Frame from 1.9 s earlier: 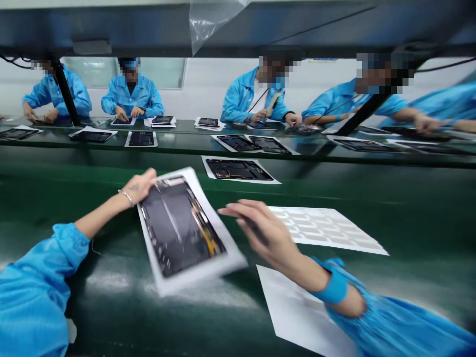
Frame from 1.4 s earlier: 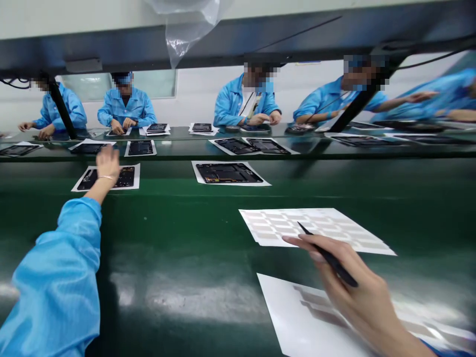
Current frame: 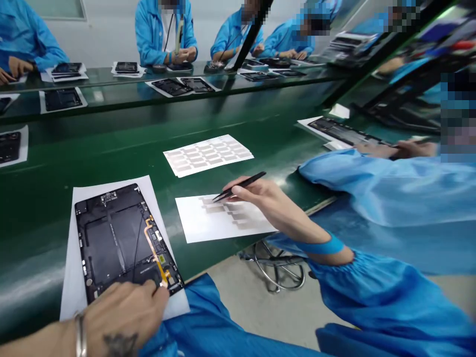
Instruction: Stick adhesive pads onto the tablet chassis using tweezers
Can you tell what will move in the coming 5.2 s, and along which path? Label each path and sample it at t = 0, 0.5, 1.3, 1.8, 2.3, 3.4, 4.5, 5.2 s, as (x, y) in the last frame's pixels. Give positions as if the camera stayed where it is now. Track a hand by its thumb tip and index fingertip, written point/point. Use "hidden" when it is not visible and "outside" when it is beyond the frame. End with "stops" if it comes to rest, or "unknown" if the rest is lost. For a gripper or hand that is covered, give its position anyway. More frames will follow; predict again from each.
black tweezers: (240, 186) (232, 185) (228, 185) (205, 169) (123, 185) (124, 184) (123, 192) (124, 195)
black tablet chassis on white sheet: (123, 243) (128, 255) (128, 255) (135, 266) (137, 269) stops
small silver adhesive pad: (211, 201) (211, 201) (214, 200) (171, 197) (111, 211) stops
left hand: (160, 309)/(174, 295) (203, 229)/(216, 216) (202, 224)/(218, 219) (122, 210)/(124, 203) (108, 221)/(116, 216) stops
right hand: (229, 187)/(224, 192) (221, 187)/(221, 195) (218, 189)/(221, 199) (185, 170)/(183, 179) (111, 186)/(128, 196) (112, 186)/(128, 196) (109, 197)/(123, 205) (114, 201)/(117, 207)

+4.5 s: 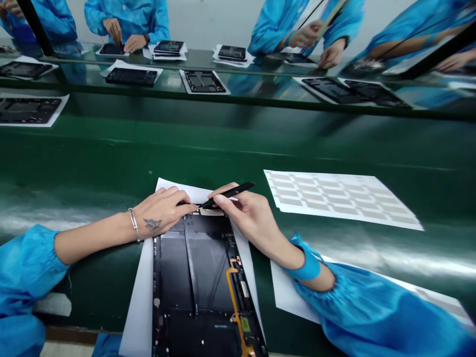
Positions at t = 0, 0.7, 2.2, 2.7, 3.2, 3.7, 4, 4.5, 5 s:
black tweezers: (228, 194) (227, 199) (256, 195) (262, 188) (235, 201) (244, 207) (259, 205) (287, 193) (233, 219)
left hand: (183, 213)/(196, 210) (183, 213)/(195, 211) (186, 211)/(210, 209) (191, 209)/(218, 208) (173, 216)/(196, 216) (174, 217)/(196, 214) (179, 215)/(193, 214) (204, 208)/(209, 205) (199, 203)/(220, 187)
right hand: (214, 196)/(213, 206) (213, 201)/(207, 206) (243, 194)/(235, 202) (250, 187)/(238, 192) (221, 204)/(215, 209) (229, 211)/(223, 211) (243, 209)/(236, 208) (266, 194)/(253, 187) (224, 220)/(209, 217)

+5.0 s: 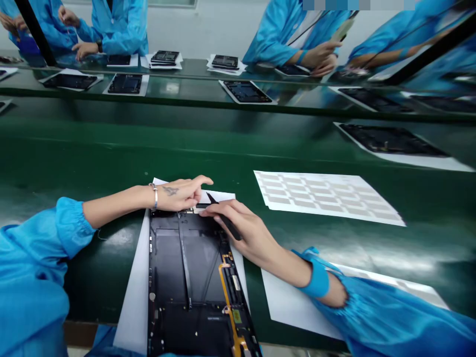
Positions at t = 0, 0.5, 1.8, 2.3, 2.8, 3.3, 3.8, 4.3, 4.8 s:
black tweezers: (225, 217) (212, 213) (419, 116) (446, 131) outside hidden (425, 266) (386, 245) (376, 241)
black tablet chassis on white sheet: (196, 282) (182, 283) (127, 108) (119, 110) (52, 127) stops
black tablet chassis on white sheet: (393, 141) (393, 141) (393, 141) (364, 117) (299, 118) (188, 227) (177, 264) stops
small silver adhesive pad: hidden hidden (312, 253) (312, 253) (312, 253) (312, 253) (312, 253) (312, 253) (336, 259)
left hand: (194, 203)/(213, 187) (178, 207)/(204, 175) (90, 105)/(84, 107) (90, 107)/(79, 95) (183, 133)/(194, 120) (214, 289)/(209, 285) (289, 307)/(295, 279) (297, 276)/(317, 268) (298, 276)/(317, 269)
right hand: (216, 218)/(202, 215) (209, 211)/(195, 211) (396, 114)/(374, 113) (320, 121)/(337, 111) (291, 125)/(283, 113) (448, 218)/(416, 195) (412, 265)/(372, 256) (369, 242)/(349, 245) (361, 237)/(349, 244)

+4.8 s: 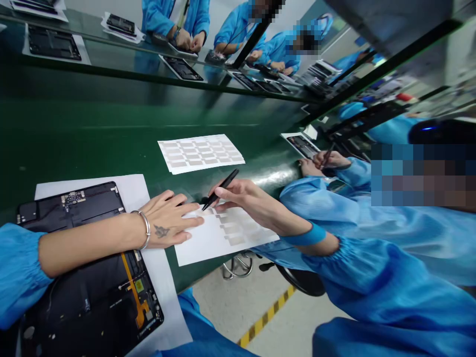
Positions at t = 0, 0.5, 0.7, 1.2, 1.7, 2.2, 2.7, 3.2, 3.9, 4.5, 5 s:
black tweezers: (221, 189) (223, 189) (230, 184) (145, 176) (105, 178) (109, 177) (108, 176) (109, 175) (109, 186) (107, 194) (133, 199)
black tablet chassis on white sheet: (88, 273) (88, 273) (88, 273) (110, 287) (114, 285) (115, 283) (116, 283) (115, 284) stops
small silver adhesive pad: (209, 209) (209, 211) (203, 207) (135, 208) (113, 209) (117, 206) (117, 206) (118, 206) (115, 207) stops
left hand: (189, 234)/(200, 222) (189, 234)/(203, 223) (190, 237)/(203, 225) (74, 218)/(79, 207) (79, 221)/(90, 214) (80, 220)/(91, 213) (80, 220)/(91, 214) (77, 219)/(96, 211) stops
right hand: (213, 190)/(211, 196) (213, 191)/(213, 198) (224, 183)/(219, 191) (130, 173)/(138, 186) (90, 178)/(115, 194) (94, 176)/(116, 192) (92, 177)/(116, 192) (93, 178)/(113, 191) (92, 192)/(102, 199) (94, 200)/(94, 205) (117, 205)/(112, 207)

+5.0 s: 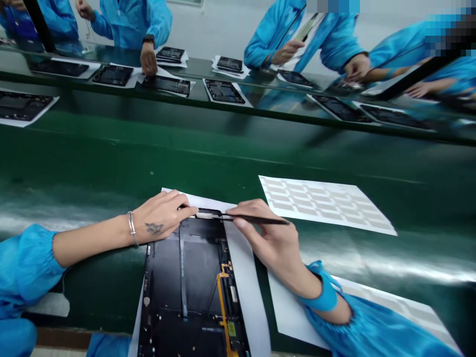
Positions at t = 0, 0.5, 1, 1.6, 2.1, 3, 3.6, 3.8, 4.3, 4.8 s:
black tweezers: (254, 219) (238, 243) (263, 213) (256, 203) (252, 205) (252, 204) (248, 205) stops
left hand: (179, 217)/(194, 214) (180, 217)/(196, 214) (180, 217)/(196, 215) (180, 215)/(198, 216) (181, 215)/(198, 217) (184, 217)/(200, 217) (182, 216)/(200, 217) (181, 217)/(200, 217) (182, 217)/(198, 217) (187, 216)/(210, 218)
right hand: (232, 218)/(224, 217) (222, 236)/(207, 229) (242, 212)/(233, 214) (242, 200)/(235, 209) (241, 202)/(233, 211) (240, 198)/(239, 214) (239, 198)/(240, 216) (237, 198)/(239, 217) (237, 198)/(234, 211) (233, 202)/(222, 206)

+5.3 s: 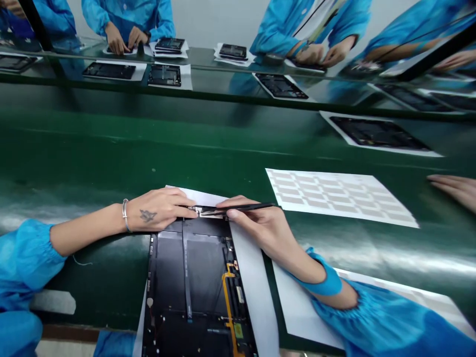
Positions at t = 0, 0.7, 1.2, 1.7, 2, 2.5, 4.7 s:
black tweezers: (238, 207) (264, 209) (293, 192) (242, 224) (233, 225) (218, 217) hidden
black tablet chassis on white sheet: (195, 283) (195, 280) (194, 278) (194, 281) (194, 284) (195, 286) (71, 108)
left hand: (180, 213)/(196, 218) (184, 213)/(197, 215) (199, 206)/(206, 205) (201, 203)/(211, 195) (179, 204)/(204, 194) (179, 207)/(205, 195) (38, 72)/(36, 77)
right hand: (226, 210)/(217, 214) (252, 209)/(240, 209) (272, 189)/(258, 191) (238, 221)/(221, 212) (227, 224)/(209, 216) (217, 220)/(195, 213) (260, 111)/(268, 104)

